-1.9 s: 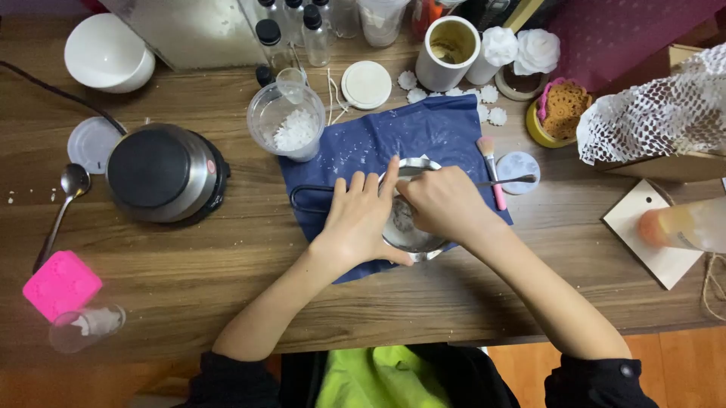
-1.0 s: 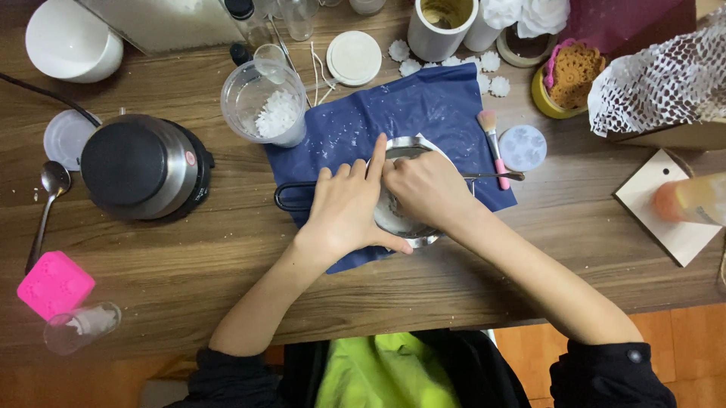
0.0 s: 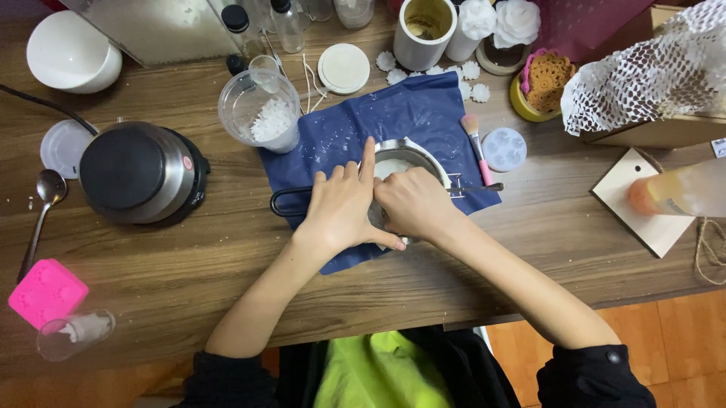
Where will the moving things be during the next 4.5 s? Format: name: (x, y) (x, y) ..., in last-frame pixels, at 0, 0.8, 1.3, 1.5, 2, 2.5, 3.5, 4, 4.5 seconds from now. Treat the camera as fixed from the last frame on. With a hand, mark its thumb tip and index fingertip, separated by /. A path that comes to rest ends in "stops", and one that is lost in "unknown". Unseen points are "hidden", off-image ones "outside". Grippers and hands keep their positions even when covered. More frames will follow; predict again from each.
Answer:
long thin metal spoon: (440, 192) (444, 162) (444, 178) (444, 185) (442, 193) (443, 196) (445, 198) (447, 204) (447, 212)
right hand: (394, 221)/(387, 192) (401, 190)/(391, 173) (390, 201)/(387, 183) (390, 201)/(388, 186) (391, 217)/(389, 191) (390, 218)/(390, 195) (398, 210)/(396, 201) (397, 208)/(393, 203) (395, 219)/(395, 205)

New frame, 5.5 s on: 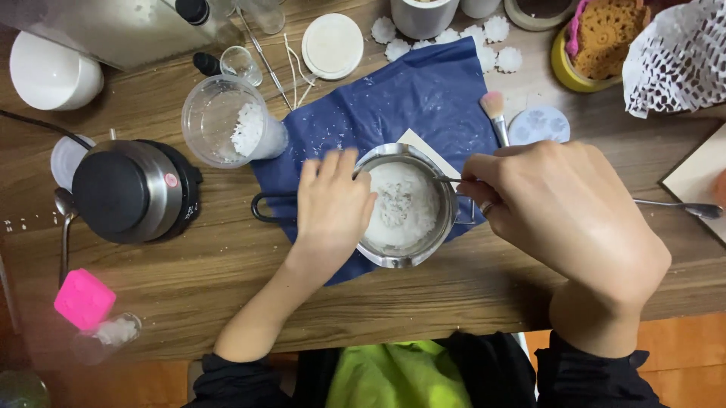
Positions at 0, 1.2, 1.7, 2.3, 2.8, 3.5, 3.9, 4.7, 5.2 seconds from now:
long thin metal spoon: (556, 193) (452, 208) (428, 176) (409, 189) (405, 189) (403, 184) (389, 173) (401, 130) (384, 207)
left hand: (373, 194)/(361, 184) (378, 200)/(369, 212) (374, 205)/(393, 188) (384, 186)/(373, 190) (375, 183)/(372, 193) (374, 180)/(375, 193) (371, 174)/(380, 179) (372, 163)/(389, 133) (387, 205)/(410, 152)
right hand: (482, 187)/(507, 195) (405, 229)/(414, 200) (441, 160)/(431, 169) (381, 181)/(372, 189) (382, 179)/(371, 191) (418, 192)/(376, 191) (383, 177)/(369, 183) (414, 80)/(410, 100) (377, 207)/(369, 213)

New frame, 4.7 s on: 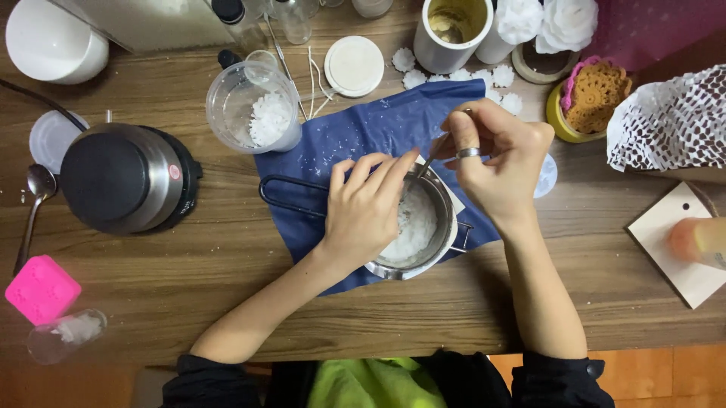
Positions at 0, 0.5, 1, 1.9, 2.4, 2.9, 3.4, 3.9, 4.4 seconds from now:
long thin metal spoon: (436, 153) (420, 221) (434, 204) (427, 199) (423, 196) (419, 190) (423, 185) (423, 169) (446, 181)
left hand: (396, 179)/(416, 153) (403, 220)/(436, 173) (414, 202)/(418, 193) (408, 196)/(413, 198) (403, 187)/(414, 190) (399, 184)/(411, 189) (401, 182)/(407, 191) (399, 183)/(411, 176) (409, 206)/(412, 192)
right hand: (456, 110)/(448, 127) (415, 221)/(402, 225) (432, 207)/(421, 202) (436, 221)/(412, 202) (423, 197)/(422, 203) (428, 183)/(416, 190) (432, 176)/(424, 190) (432, 134)/(430, 170) (445, 148)/(433, 158)

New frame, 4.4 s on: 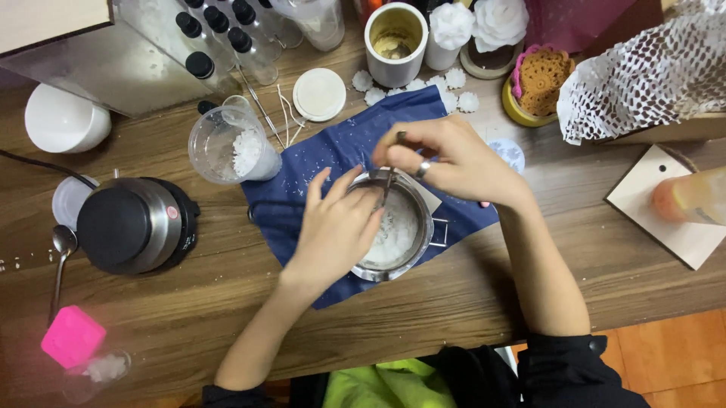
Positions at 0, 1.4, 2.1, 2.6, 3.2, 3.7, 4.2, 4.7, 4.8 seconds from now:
long thin metal spoon: (390, 177) (393, 194) (397, 169) (401, 169) (414, 176) (422, 179) (385, 189) (385, 197) (382, 197)
left hand: (379, 208)/(381, 195) (393, 282)/(378, 207) (385, 286)/(372, 211) (382, 289)/(371, 204) (388, 282)/(380, 198) (380, 215)/(384, 223) (379, 204)/(380, 187) (378, 200)/(374, 201) (379, 199)/(376, 201)
right hand: (380, 148)/(377, 159) (384, 181)/(403, 192) (411, 104)/(413, 143) (411, 93)/(413, 141) (440, 99)/(430, 149) (523, 131)/(506, 170) (385, 194)/(396, 190) (361, 207)/(381, 204) (361, 214)/(386, 208)

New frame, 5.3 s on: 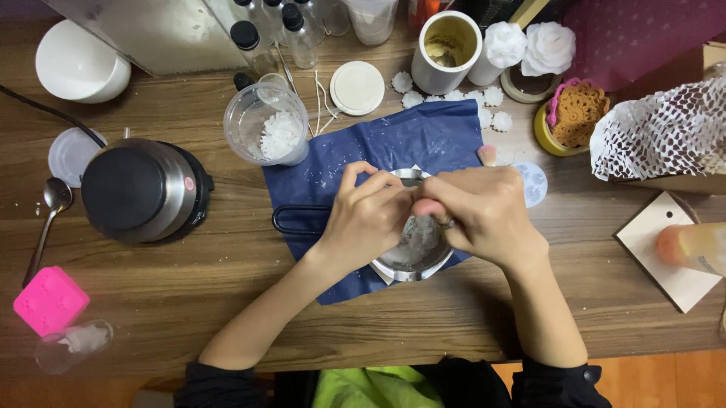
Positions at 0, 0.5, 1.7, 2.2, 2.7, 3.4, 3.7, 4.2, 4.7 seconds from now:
long thin metal spoon: (424, 204) (427, 192) (425, 183) (434, 196) (447, 176) (447, 204) (488, 210) (494, 201) (432, 203)
left hand: (414, 200)/(407, 209) (407, 191)/(420, 194) (403, 202)/(418, 193) (414, 294)/(410, 202) (377, 298)/(392, 184) (407, 262)/(389, 177) (388, 223)/(411, 210) (396, 236)/(402, 230) (409, 210)/(419, 197)
right hand: (417, 207)/(436, 208) (433, 182)/(448, 202) (415, 169)/(449, 203) (433, 189)/(434, 193) (461, 129)/(459, 169) (471, 172)/(452, 195) (564, 164)/(508, 196) (598, 155)/(534, 183) (430, 210)/(440, 218)

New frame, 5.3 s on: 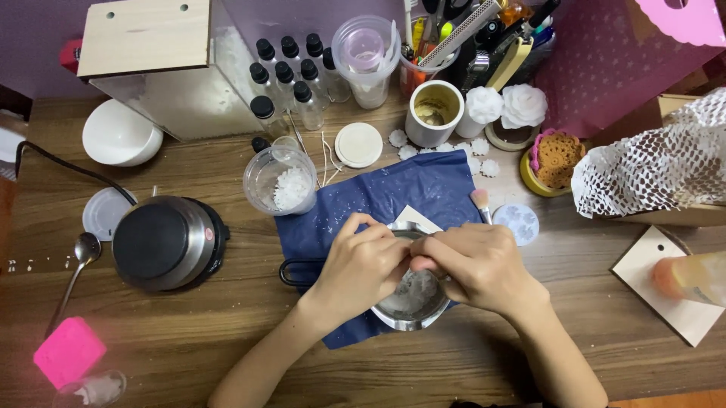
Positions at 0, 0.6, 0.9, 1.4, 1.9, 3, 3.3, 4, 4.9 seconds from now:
steel melting pot with black handle: (405, 277) (405, 277) (405, 277) (429, 284) (427, 267) (411, 269) stops
long thin metal spoon: (422, 252) (415, 253) (412, 252) (419, 251) (437, 232) (430, 238) (425, 242) (434, 237) (436, 228)
left hand: (410, 256)/(408, 256) (404, 260)/(389, 271) (403, 256)/(392, 268) (421, 270)/(417, 262) (394, 266)/(385, 209) (379, 241)/(384, 242) (394, 264)/(399, 264) (389, 255)/(389, 258) (409, 253)/(399, 266)
right hand: (417, 257)/(428, 262) (406, 254)/(411, 258) (402, 250)/(405, 254) (408, 240)/(417, 252) (443, 214)/(440, 220) (450, 215)/(439, 228) (445, 219)/(436, 231) (453, 220)/(438, 226) (452, 186)/(445, 206)

